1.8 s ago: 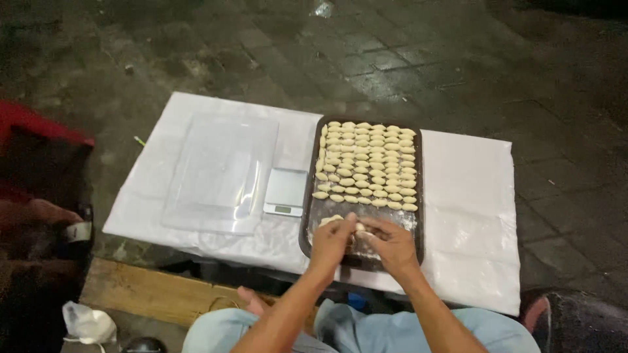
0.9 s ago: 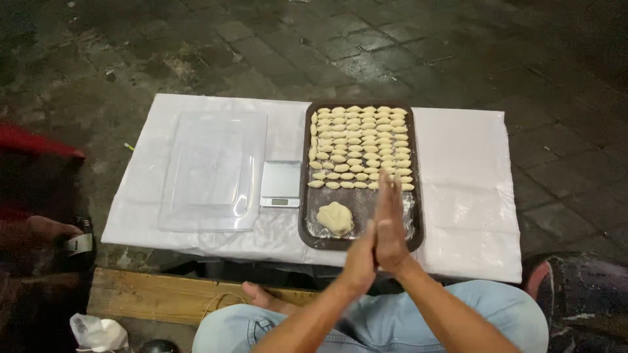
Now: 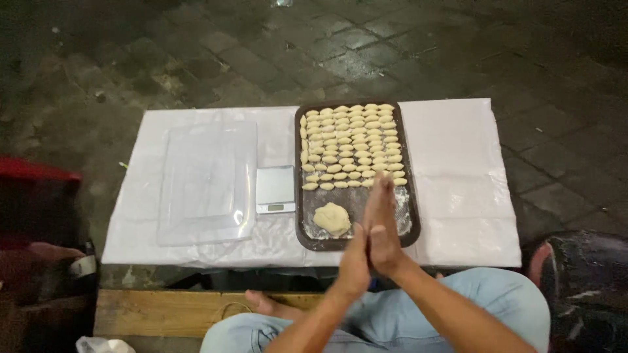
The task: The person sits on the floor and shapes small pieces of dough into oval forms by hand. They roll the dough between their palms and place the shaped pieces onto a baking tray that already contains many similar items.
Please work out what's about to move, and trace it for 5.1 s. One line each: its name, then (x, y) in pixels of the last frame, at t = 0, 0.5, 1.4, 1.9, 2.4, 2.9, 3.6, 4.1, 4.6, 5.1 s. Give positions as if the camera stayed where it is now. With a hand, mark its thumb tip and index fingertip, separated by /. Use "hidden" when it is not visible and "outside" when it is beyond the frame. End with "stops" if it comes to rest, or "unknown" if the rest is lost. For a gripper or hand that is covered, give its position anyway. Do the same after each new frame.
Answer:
small oval dough piece: hidden hidden hidden hidden hidden (348, 238) (384, 204) (396, 190) stops
left hand: (355, 227)/(367, 224) (360, 229)/(364, 225) (317, 241)/(336, 215) (320, 230)/(344, 219) (323, 218)/(353, 201) (307, 213)/(353, 192) (292, 210)/(320, 187) (306, 208)/(323, 192) stops
right hand: (370, 237)/(371, 186) (367, 253)/(360, 196) (342, 289)/(338, 218) (350, 237)/(354, 182) (346, 234)/(343, 181) (389, 192)/(372, 157) (383, 212)/(383, 201) (401, 196)/(400, 186) (403, 198)/(403, 189) (397, 194)/(396, 187)

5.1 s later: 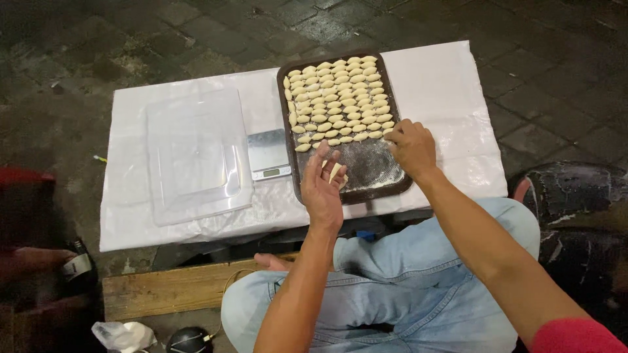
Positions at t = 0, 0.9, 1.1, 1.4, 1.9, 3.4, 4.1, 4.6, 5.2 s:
left hand: (312, 160)/(325, 146) (387, 182)/(379, 156) (332, 162)/(310, 142) (273, 206)/(263, 196) (268, 349)/(252, 338) (274, 321)/(255, 315) (254, 281)/(234, 261) (317, 235)/(305, 220) (296, 226)/(295, 231)
right hand: (390, 145)/(389, 139) (385, 147)/(374, 155) (446, 131)/(416, 123) (461, 153)/(456, 148) (466, 170)/(451, 171) (452, 170)/(439, 173) (451, 178)/(436, 180) (445, 184)/(430, 185) (439, 189)/(426, 188)

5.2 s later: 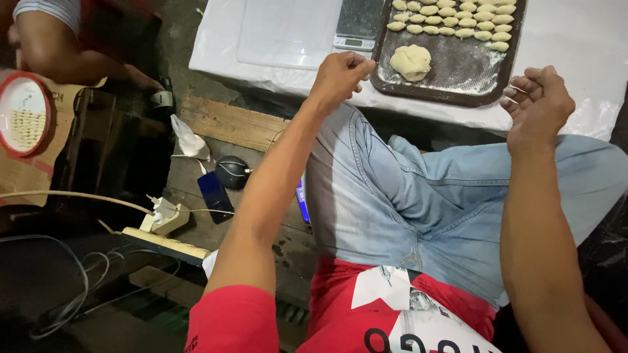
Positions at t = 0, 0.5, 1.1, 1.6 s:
large dough lump: (410, 63) (410, 63) (416, 58) (422, 30)
left hand: (372, 62)/(368, 72) (362, 61)/(363, 72) (414, 77)/(424, 41) (425, 22)/(424, 19)
right hand: (547, 70)/(528, 73) (529, 71)/(526, 75) (450, 53)/(447, 52) (436, 48)/(440, 37)

